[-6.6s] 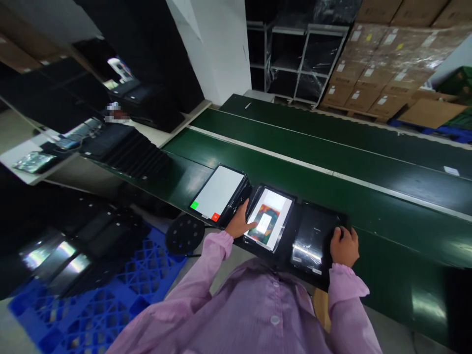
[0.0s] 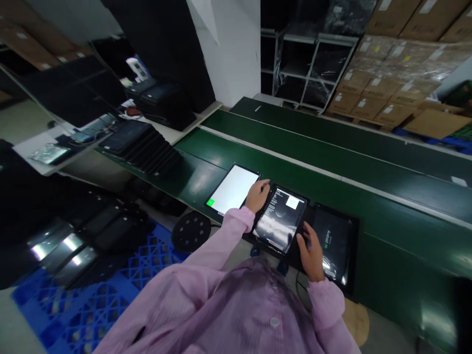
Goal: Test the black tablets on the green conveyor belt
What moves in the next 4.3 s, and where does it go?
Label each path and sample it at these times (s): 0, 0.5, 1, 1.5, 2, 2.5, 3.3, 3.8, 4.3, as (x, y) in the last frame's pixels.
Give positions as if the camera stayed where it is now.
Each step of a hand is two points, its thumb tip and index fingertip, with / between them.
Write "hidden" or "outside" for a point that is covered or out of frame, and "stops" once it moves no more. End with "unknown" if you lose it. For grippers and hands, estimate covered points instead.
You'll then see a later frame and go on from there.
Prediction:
left hand: (267, 186)/(271, 182) (263, 232)/(257, 206) (266, 222)/(258, 202) (263, 231)/(256, 206) (268, 219)/(260, 199) (267, 225)/(259, 202) (257, 227)/(251, 209) unknown
right hand: (299, 234)/(304, 222) (351, 260)/(358, 254) (350, 259)/(355, 256) (350, 259)/(354, 255) (350, 259)/(353, 255) (350, 259)/(352, 255) (353, 262)/(355, 258) unknown

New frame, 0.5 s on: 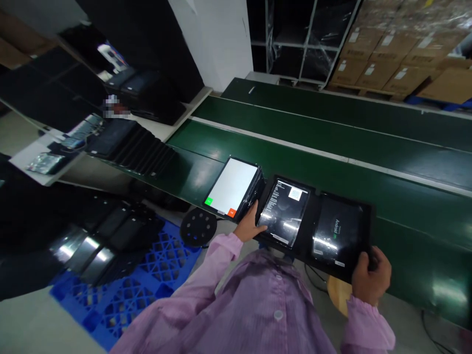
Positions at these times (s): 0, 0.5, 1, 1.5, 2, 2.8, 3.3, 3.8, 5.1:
left hand: (267, 227)/(259, 200) (270, 217)/(260, 196) (267, 226)/(258, 200) (272, 213)/(262, 192) (271, 220)/(261, 195) (261, 222)/(253, 204) unknown

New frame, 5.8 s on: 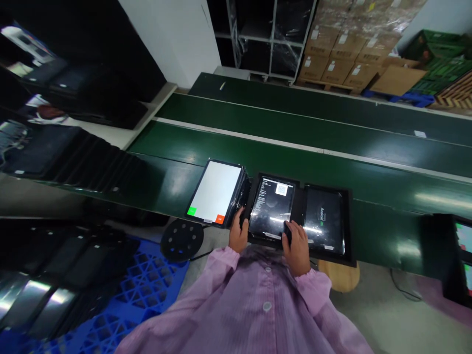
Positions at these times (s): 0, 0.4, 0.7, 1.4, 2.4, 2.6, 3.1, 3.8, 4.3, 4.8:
left hand: (245, 219)/(243, 208) (245, 219)/(243, 208) (245, 219)/(245, 209) (245, 219)/(244, 209) (245, 219)/(244, 209) (246, 220)/(243, 208) (267, 229)/(273, 218) (262, 224)/(265, 214) stops
right hand: (284, 234)/(284, 222) (287, 232)/(288, 221) (267, 243)/(263, 231) (266, 238)/(261, 228) (291, 215)/(288, 204) (290, 231)/(287, 226) (282, 237)/(277, 234) (294, 234)/(291, 230) (289, 228)/(288, 216) (286, 227)/(285, 216)

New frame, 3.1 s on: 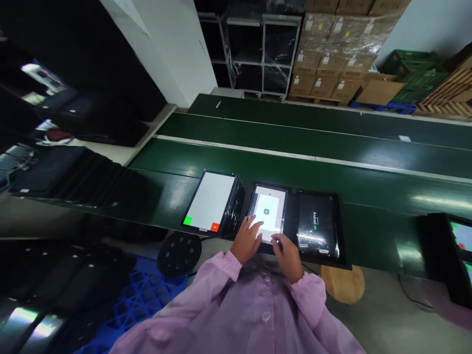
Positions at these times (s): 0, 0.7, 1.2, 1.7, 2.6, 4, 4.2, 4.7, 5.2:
left hand: (260, 234)/(265, 224) (255, 230)/(258, 220) (256, 227)/(259, 217) (255, 226)/(257, 217) (273, 224)/(276, 211) (254, 208)/(259, 197) (249, 209)/(252, 197) (245, 209)/(243, 196) (245, 209)/(243, 197)
right hand: (275, 241)/(270, 239) (286, 238)/(284, 234) (281, 232)/(280, 221) stops

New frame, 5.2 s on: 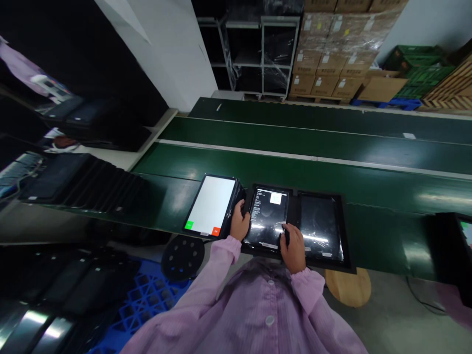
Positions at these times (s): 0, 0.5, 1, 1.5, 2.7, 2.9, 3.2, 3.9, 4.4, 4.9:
left hand: (247, 212)/(245, 199) (252, 241)/(244, 217) (255, 232)/(244, 209) (254, 227)/(246, 209) (254, 222)/(254, 209) stops

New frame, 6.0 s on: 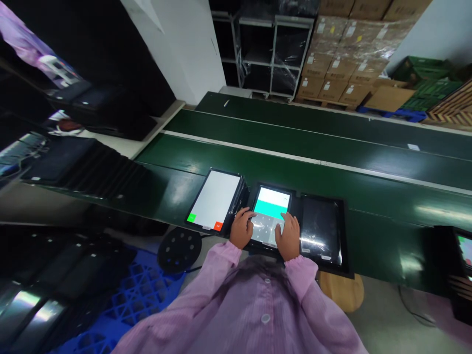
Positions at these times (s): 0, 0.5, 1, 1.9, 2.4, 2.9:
left hand: (247, 221)/(256, 215) (245, 225)/(255, 221) (246, 234)/(256, 226) (245, 233)/(248, 221) stops
right hand: (280, 224)/(280, 214) (271, 233)/(268, 222) (282, 225)/(283, 215) (305, 231)/(309, 221) (340, 243)/(347, 237) (341, 243)/(346, 236)

